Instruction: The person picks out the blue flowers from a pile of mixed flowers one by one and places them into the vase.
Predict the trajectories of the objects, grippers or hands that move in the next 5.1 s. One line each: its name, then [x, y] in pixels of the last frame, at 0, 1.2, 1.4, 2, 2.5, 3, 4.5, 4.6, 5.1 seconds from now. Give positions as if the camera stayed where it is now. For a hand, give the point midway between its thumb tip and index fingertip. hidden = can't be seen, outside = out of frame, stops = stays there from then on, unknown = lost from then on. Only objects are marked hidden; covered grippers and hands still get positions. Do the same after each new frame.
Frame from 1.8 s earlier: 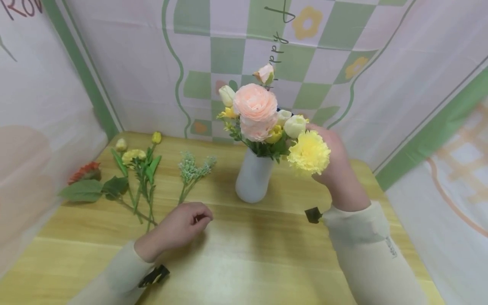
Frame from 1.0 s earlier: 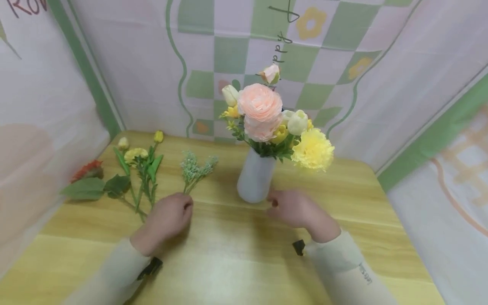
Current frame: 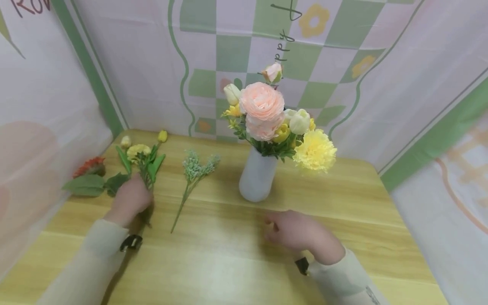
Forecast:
yellow carnation: [141, 159] [151, 150] [191, 173] [241, 188] [285, 144] [295, 129] [251, 138] stops
left hand: [152, 187] [215, 195] [231, 204] [244, 208] [232, 203] stops
right hand: [274, 228] [249, 218] [242, 209] [249, 201] [283, 144] [287, 128] [273, 155] [273, 156] [265, 167]

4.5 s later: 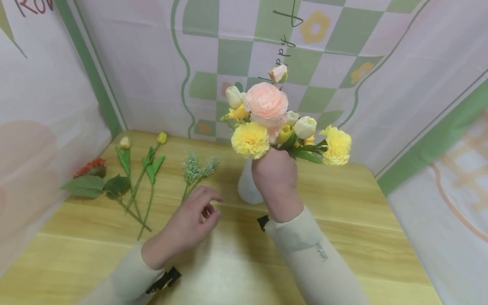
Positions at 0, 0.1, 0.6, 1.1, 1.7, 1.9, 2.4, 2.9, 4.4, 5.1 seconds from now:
yellow tulip: [149, 158] [149, 158] [149, 158] [149, 158] [149, 158] [149, 158] [149, 158] [156, 166] [288, 176] [309, 226]
left hand: [232, 208] [232, 208] [232, 208] [227, 210] [153, 212] [140, 211] [136, 209] [149, 205] [233, 255] [231, 262]
right hand: [273, 158] [273, 159] [265, 170] [261, 170] [284, 225] [291, 234] [302, 229] [301, 240] [277, 239] [290, 238]

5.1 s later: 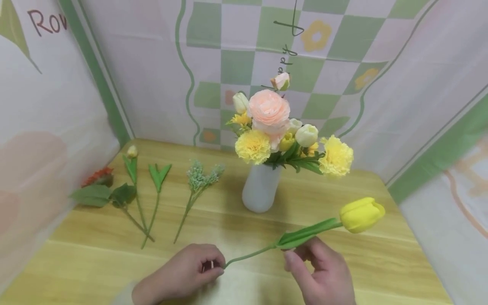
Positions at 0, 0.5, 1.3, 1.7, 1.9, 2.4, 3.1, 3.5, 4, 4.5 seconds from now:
yellow tulip: [309, 233] [303, 249] [368, 228] [372, 196] [343, 174] [329, 143] [290, 144] [282, 140] [278, 140] [286, 142]
left hand: [234, 272] [232, 275] [229, 269] [225, 266] [223, 264] [224, 263] [222, 259] [201, 243] [172, 232] [163, 225]
right hand: [294, 247] [280, 258] [308, 225] [318, 174] [312, 168] [304, 160] [285, 166] stops

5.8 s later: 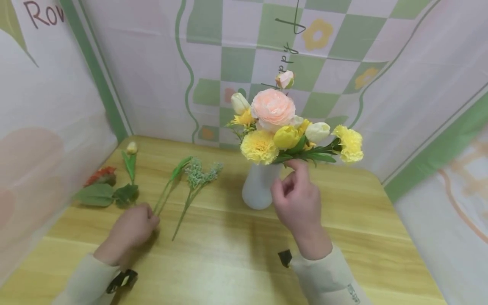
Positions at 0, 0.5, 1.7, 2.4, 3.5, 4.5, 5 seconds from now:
green leafy stem: [173, 180] [155, 156] [212, 176] [177, 159] [192, 104] [353, 111] [351, 108]
left hand: [164, 221] [170, 211] [221, 217] [209, 182] [231, 167] [245, 176] [257, 186]
right hand: [292, 172] [287, 178] [231, 220] [238, 209] [273, 179] [320, 140] unknown

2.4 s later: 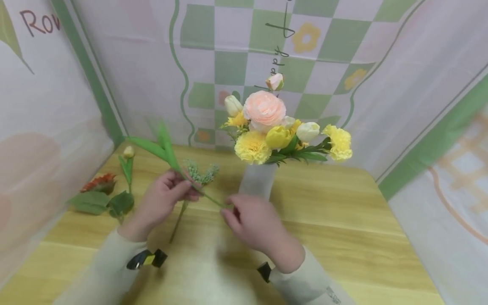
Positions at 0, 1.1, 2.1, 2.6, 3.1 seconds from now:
green leafy stem: [172, 161] [184, 107] [342, 111] [341, 108] [339, 106]
left hand: [204, 183] [226, 168] [240, 177] [252, 186] [256, 187]
right hand: [234, 209] [266, 178] [312, 139] unknown

